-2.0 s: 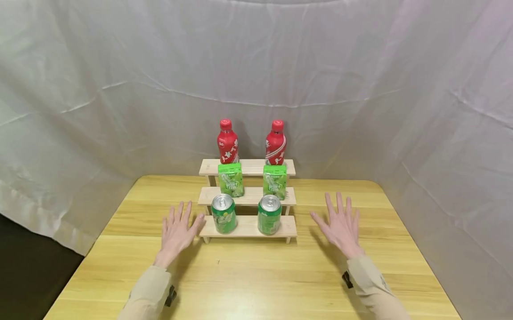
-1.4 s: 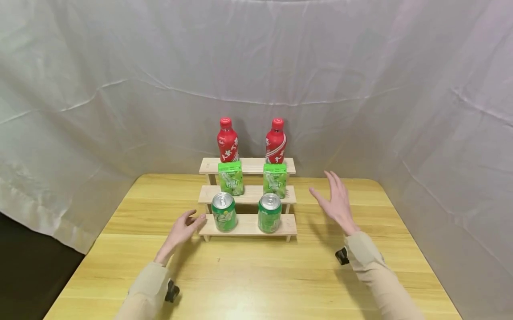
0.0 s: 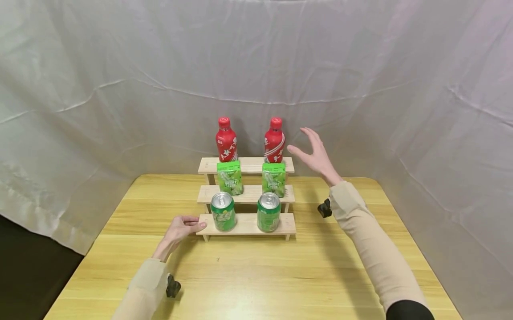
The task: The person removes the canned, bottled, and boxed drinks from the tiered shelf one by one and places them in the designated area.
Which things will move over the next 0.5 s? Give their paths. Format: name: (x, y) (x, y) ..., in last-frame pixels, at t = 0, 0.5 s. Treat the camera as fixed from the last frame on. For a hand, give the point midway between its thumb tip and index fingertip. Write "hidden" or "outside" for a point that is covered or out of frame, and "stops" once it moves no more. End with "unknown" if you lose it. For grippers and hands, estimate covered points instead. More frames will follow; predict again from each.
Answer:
right hand: (297, 137) (286, 131)

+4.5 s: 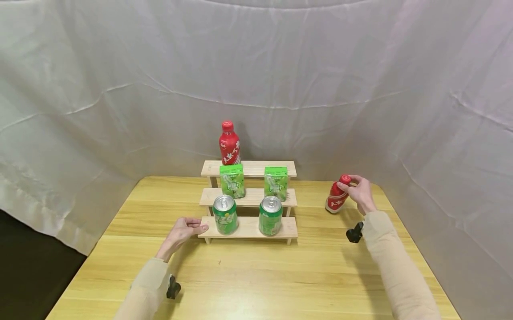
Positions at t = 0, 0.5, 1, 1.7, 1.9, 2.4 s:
right hand: (343, 180) (343, 180) (339, 175) (323, 151) (315, 143) (285, 130)

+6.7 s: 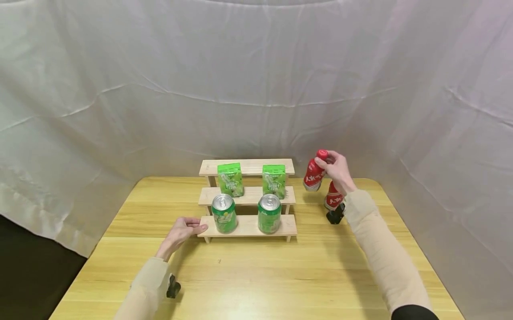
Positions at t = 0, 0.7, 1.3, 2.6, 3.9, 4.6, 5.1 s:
red drink bottle: (315, 172) (311, 190) stops
green drink carton: (274, 180) (274, 180) (274, 180) (274, 180) (276, 181) (299, 183) (320, 193)
right hand: (319, 156) (315, 175) (314, 176) (282, 167) (280, 170) (306, 172) (328, 183)

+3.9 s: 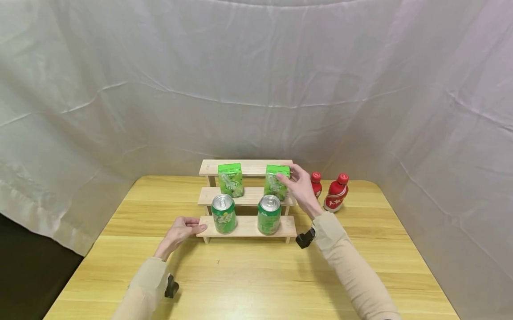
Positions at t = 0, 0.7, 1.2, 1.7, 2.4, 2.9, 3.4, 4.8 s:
green drink carton: (277, 181) (299, 184) (320, 194) (340, 204) (344, 215) (342, 215) (344, 215) (347, 211)
right hand: (281, 170) (306, 174) (328, 184) (348, 196) (350, 205) (348, 206) (351, 207) (353, 184)

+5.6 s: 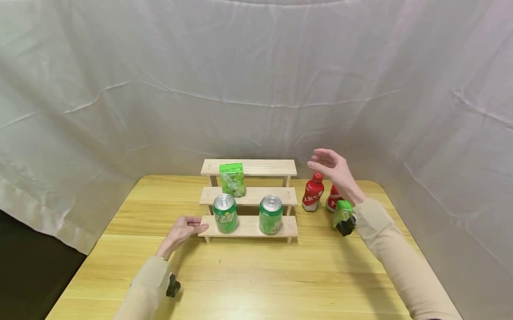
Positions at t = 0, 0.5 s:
right hand: (313, 158) (277, 155)

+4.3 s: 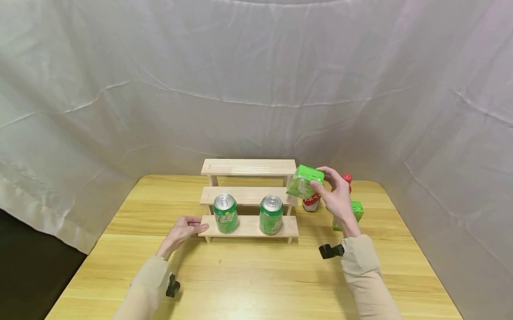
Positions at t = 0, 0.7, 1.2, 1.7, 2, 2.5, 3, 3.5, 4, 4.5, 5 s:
green drink carton: (305, 183) (320, 201) (316, 210) stops
right hand: (315, 175) (329, 193) (323, 200) (322, 202) (325, 201) (326, 201) (324, 200) (293, 201) (271, 206) stops

